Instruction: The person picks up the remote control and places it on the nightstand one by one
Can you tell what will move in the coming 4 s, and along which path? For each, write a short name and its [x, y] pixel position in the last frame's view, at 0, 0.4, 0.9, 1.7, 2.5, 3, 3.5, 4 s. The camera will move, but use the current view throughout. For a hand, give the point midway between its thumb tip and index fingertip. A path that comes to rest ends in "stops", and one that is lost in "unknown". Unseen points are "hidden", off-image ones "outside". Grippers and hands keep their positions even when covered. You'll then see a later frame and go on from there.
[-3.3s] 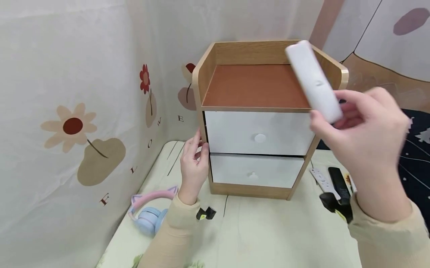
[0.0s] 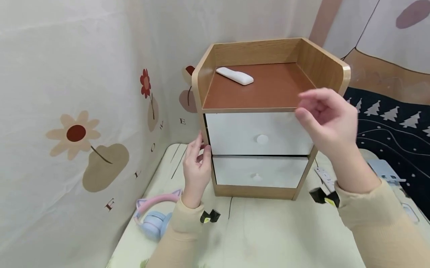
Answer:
white remote with red button: [327, 180] [327, 180] [327, 180] [327, 180] [329, 179] [328, 172] [350, 145] [380, 87]
right hand: [292, 103] [338, 144] [326, 162] [326, 176] [325, 181] [325, 173] [347, 145] [375, 88]

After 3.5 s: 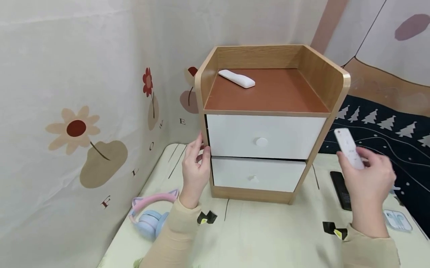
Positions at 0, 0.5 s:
white remote with red button: [349, 150] [381, 94]
right hand: [345, 151] [374, 96]

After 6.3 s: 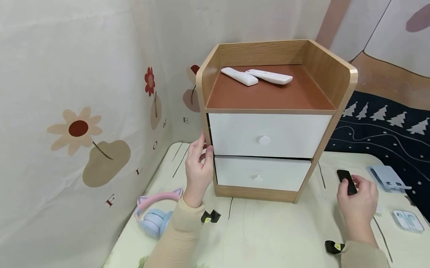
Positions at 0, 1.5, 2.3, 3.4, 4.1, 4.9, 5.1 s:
black remote control: [347, 184] [349, 187] [349, 187] [357, 171] [419, 108] [280, 65] [264, 70]
right hand: [347, 180] [350, 196] [349, 197] [356, 179] [417, 124] [284, 77] [268, 78]

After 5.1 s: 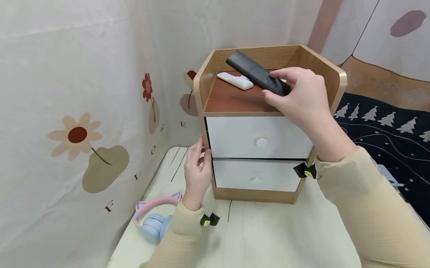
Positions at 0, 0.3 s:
black remote control: [258, 74] [247, 81]
right hand: [262, 82] [251, 87]

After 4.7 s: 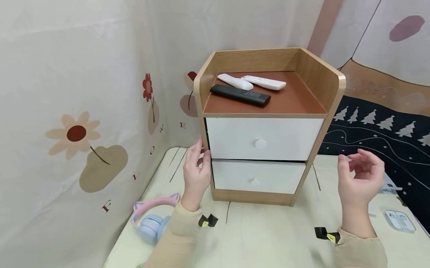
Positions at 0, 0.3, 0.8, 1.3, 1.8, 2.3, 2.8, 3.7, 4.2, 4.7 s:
slim white remote with buttons: [364, 192] [364, 192] [364, 192] [364, 192] [364, 192] [362, 193] [362, 193] [360, 188] [354, 170] [359, 147]
right hand: [346, 153] [347, 162] [351, 174] [358, 183] [361, 192] [362, 199] [361, 201] [356, 192] [349, 173] [353, 150]

